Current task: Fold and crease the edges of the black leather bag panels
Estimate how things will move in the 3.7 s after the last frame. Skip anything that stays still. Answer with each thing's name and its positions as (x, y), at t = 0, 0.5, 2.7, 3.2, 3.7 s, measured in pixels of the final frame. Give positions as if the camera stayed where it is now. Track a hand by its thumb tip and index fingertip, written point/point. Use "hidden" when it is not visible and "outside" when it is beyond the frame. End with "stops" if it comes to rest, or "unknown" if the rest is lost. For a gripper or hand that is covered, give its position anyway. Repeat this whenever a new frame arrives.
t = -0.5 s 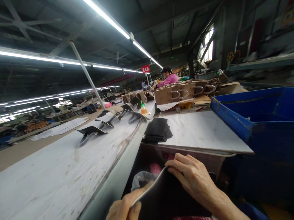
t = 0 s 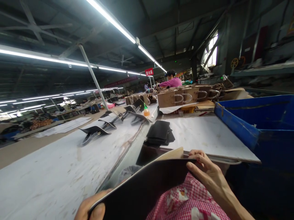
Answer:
black leather panel with cream backing: (145, 186) (160, 183) (187, 199) (191, 202) (177, 197)
right hand: (186, 161)/(188, 164) (196, 161)/(191, 156) (188, 172)/(195, 185) (184, 175)/(190, 185) (175, 180)/(174, 180)

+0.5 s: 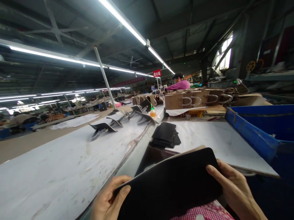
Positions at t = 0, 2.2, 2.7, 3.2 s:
black leather panel with cream backing: (168, 183) (196, 203) (200, 206) (186, 199)
left hand: (129, 182)/(130, 179) (183, 189)/(184, 181) (188, 187)/(191, 192) (179, 176)/(182, 192)
right hand: (205, 166)/(199, 160) (199, 176)/(205, 189) (193, 179)/(200, 189) (185, 182)/(182, 183)

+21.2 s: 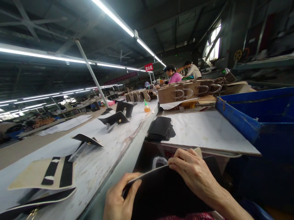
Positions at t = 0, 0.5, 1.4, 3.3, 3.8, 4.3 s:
black leather panel with cream backing: (168, 191) (172, 189) (168, 185) (180, 195) (183, 198) (180, 200)
left hand: (140, 177)/(141, 177) (160, 175)/(159, 166) (143, 191)/(147, 179) unknown
right hand: (171, 161)/(169, 166) (164, 172)/(162, 174) (178, 153)/(183, 161) (177, 167)/(185, 179) (176, 171)/(184, 184) (170, 178)/(177, 180)

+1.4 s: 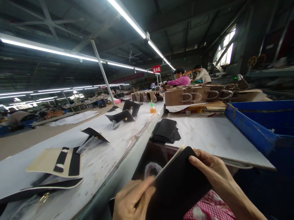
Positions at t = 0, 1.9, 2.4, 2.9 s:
black leather panel with cream backing: (177, 186) (190, 197) (194, 201) (190, 203)
right hand: (188, 156)/(191, 165) (189, 169)/(195, 182) (188, 173)/(196, 186) (179, 180)/(187, 182)

